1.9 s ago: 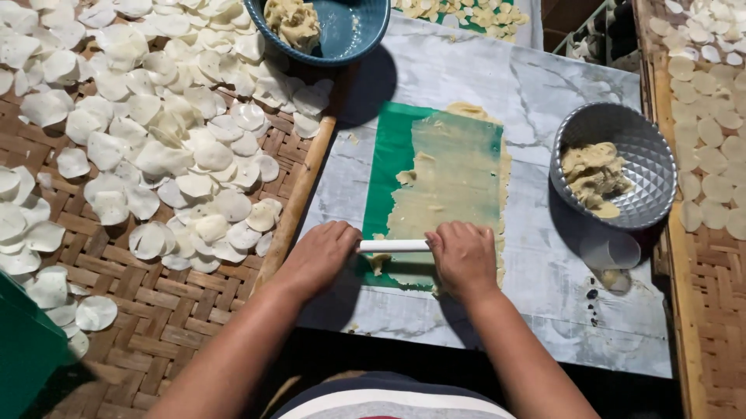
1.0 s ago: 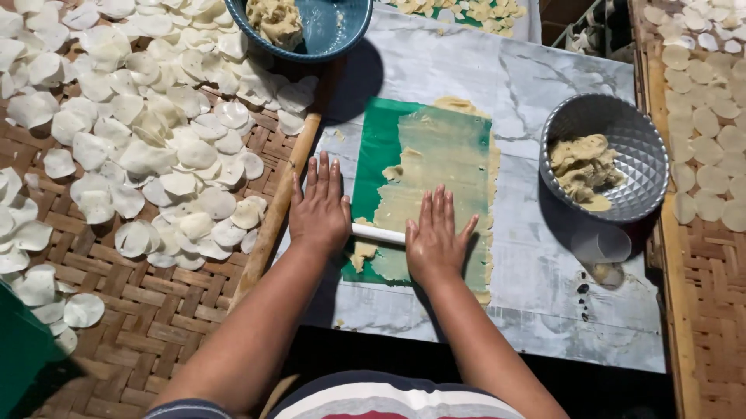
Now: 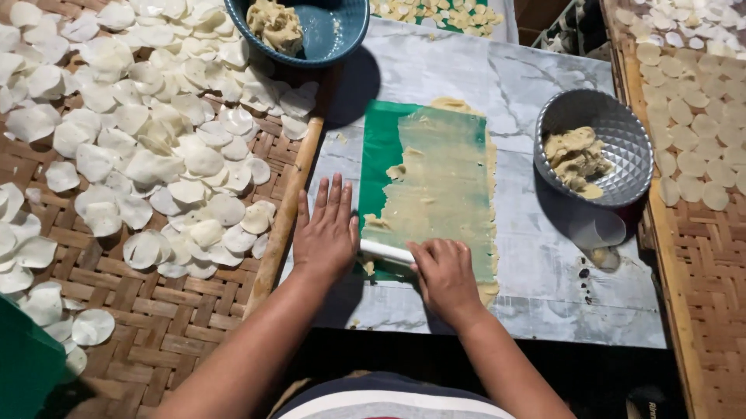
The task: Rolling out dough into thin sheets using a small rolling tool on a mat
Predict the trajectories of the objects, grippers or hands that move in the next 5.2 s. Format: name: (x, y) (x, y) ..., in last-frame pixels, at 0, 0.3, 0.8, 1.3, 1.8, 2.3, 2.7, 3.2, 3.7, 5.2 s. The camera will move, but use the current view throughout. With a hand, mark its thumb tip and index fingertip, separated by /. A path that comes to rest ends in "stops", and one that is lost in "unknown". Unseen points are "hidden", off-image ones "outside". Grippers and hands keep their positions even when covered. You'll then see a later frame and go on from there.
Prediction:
small white rolling pin: (387, 253) (388, 252) (383, 264) (384, 272) (382, 273) (380, 282) (380, 283) (377, 258) (373, 252) (376, 239)
small dough scrap: (368, 268) (368, 268) (368, 268) (368, 268) (368, 268) (356, 298) (366, 248) (363, 245) hidden hidden
left hand: (357, 218)/(346, 185) (357, 217)/(349, 185) (352, 246)/(340, 212) (353, 269)/(339, 231) (354, 267)/(342, 229) (346, 290)/(351, 270) (350, 282)/(356, 270) (345, 258)/(353, 246) (349, 248)/(341, 215) (350, 212)/(335, 182)
right hand: (409, 267)/(408, 246) (404, 255)/(406, 230) (402, 266)/(415, 233) (405, 283)/(421, 245) (404, 280)/(418, 243) (366, 310)/(365, 302) (375, 251)/(375, 238) (399, 242)/(410, 238) (395, 250)/(410, 220) (399, 221)/(417, 194)

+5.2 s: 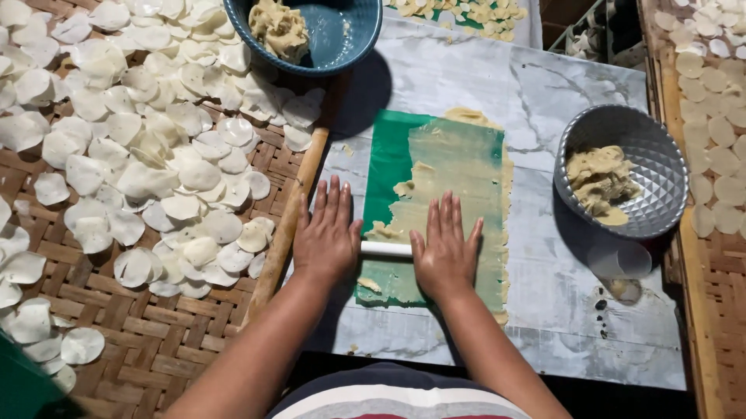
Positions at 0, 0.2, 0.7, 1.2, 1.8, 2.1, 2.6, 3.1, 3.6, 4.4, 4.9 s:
small white rolling pin: (387, 249) (387, 264) (388, 289) (399, 271) (394, 217) (393, 241) (395, 249) (397, 270) (401, 265) (408, 263) (408, 263)
small lump of dough: hidden hidden hidden hidden hidden hidden hidden hidden hidden (609, 182) (668, 159)
left hand: (361, 221)/(346, 187) (362, 257)/(347, 222) (358, 282)/(347, 242) (346, 272)/(349, 254) (369, 179)/(355, 149) (367, 223)/(357, 190) (371, 236)/(360, 201) (366, 272)/(376, 245) (380, 272)/(384, 247) (585, 177)/(597, 162) (594, 175)/(598, 147)
right hand: (412, 231)/(432, 202) (415, 265)/(433, 237) (425, 290)/(441, 255) (445, 286)/(443, 264) (419, 188)/(439, 160) (419, 236)/(439, 208) (418, 250)/(439, 219) (411, 194)/(408, 181) (583, 183)/(617, 158) (596, 183)/(602, 172) (678, 167)/(677, 166)

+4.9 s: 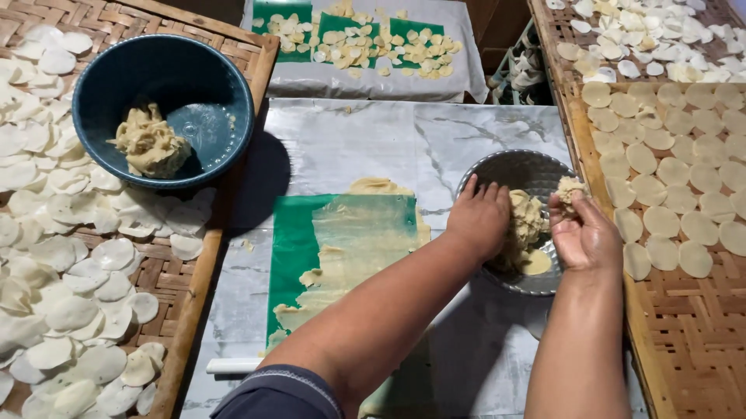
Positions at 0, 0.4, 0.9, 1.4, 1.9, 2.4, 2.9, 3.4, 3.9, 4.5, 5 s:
small white rolling pin: (297, 365) (297, 365) (297, 365) (297, 365) (294, 363) (312, 312) (303, 309) (304, 300) (301, 310) (298, 312) (292, 336)
small lump of dough: (569, 190) (412, 247) (330, 289) (253, 328) (250, 322) (248, 316) stops
left hand: (498, 218)/(498, 187) (441, 230)/(450, 210) (318, 304)/(330, 240) (296, 322)/(289, 292) (313, 284)/(297, 242) (258, 255)/(243, 218) (272, 275)/(257, 239) (272, 264)/(263, 227) (278, 272)/(264, 234) (277, 273)/(260, 236) (266, 313)/(256, 275)
right hand: (580, 197)/(580, 196) (433, 277)/(432, 265) (350, 315)/(337, 266) (344, 290)/(339, 278) (331, 361)/(327, 347) (345, 315)/(331, 296) (324, 308)/(343, 267) (330, 286)/(356, 254) (334, 294)/(361, 260) (332, 288)/(359, 250) (349, 343)/(334, 317)

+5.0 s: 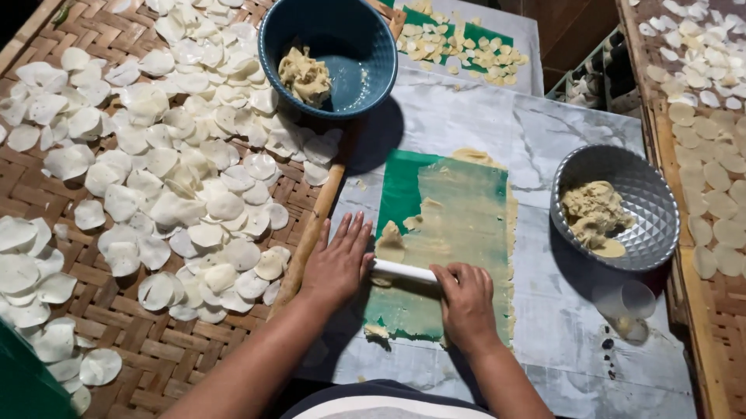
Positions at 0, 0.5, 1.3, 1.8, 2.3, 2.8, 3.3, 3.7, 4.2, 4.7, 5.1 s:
small white rolling pin: (403, 271) (399, 270) (392, 276) (396, 293) (397, 299) (396, 313) (399, 258) (397, 269) (400, 251) (401, 228) (401, 217)
left hand: (370, 254)/(365, 220) (373, 249)/(365, 217) (367, 244)/(356, 211) (369, 241)/(357, 209) (372, 266)/(358, 229) (353, 302)/(344, 265) (371, 216)/(356, 190) (373, 239)/(356, 204) (366, 233)/(361, 203) (373, 198)/(364, 173) (382, 188)/(371, 160)
right hand: (442, 292)/(434, 266) (421, 285)/(420, 267) (412, 266)/(433, 236) (424, 260)/(444, 236) (425, 285)/(445, 253) (433, 326)/(429, 307) (421, 242)/(435, 216) (418, 259)/(434, 228) (425, 267)/(427, 249) (420, 220)/(432, 195) (411, 214)/(433, 219)

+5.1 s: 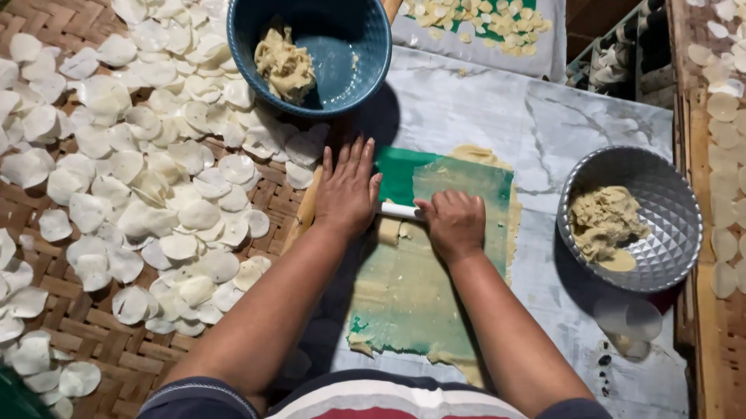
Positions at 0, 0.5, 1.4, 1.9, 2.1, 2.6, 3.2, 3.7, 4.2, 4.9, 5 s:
small white rolling pin: (401, 211) (405, 217) (403, 242) (406, 216) (409, 233) (406, 209) (394, 239) (386, 213) (399, 240) (406, 216) (404, 223)
left hand: (381, 176)/(370, 143) (379, 197)/(374, 162) (377, 216)/(372, 180) (386, 164)/(374, 136) (380, 205)/(368, 167) (387, 159)/(374, 139) (361, 234)/(353, 201) (359, 192)/(346, 161) (372, 221)/(362, 186) (388, 179)/(372, 144) (381, 190)/(371, 157)
right hand: (413, 204)/(437, 209) (437, 210)/(446, 176) (413, 245)/(423, 213) (419, 194)/(442, 164) (414, 241)/(440, 205) (411, 186)/(434, 148) (405, 244)/(398, 228) (387, 181)/(396, 146) (409, 253)/(410, 233) (418, 202)/(438, 181) (415, 236)/(426, 222)

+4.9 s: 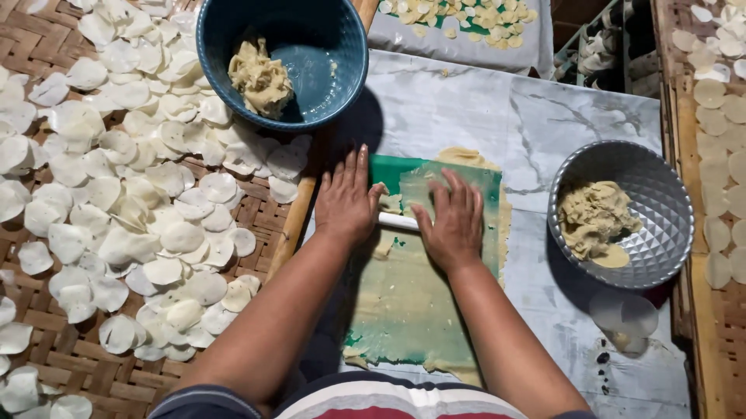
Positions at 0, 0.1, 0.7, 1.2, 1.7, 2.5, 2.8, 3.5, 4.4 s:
small white rolling pin: (399, 221) (398, 228) (392, 256) (395, 245) (397, 239) (388, 225) (386, 253) (396, 235) (420, 254)
left hand: (380, 184)/(362, 149) (372, 196)/(361, 163) (362, 228)/(354, 192) (368, 209)/(358, 172) (370, 202)/(359, 167) (360, 183)/(344, 159) (358, 240)/(347, 205) (368, 200)/(355, 167) (390, 230)/(374, 196)
right hand: (410, 207)/(429, 184) (409, 242)/(420, 227) (407, 271)/(406, 246) (418, 236)/(434, 206) (415, 225)/(437, 194) (399, 191)/(424, 159) (411, 249)/(431, 218) (418, 210)/(439, 178) (424, 249)/(448, 218)

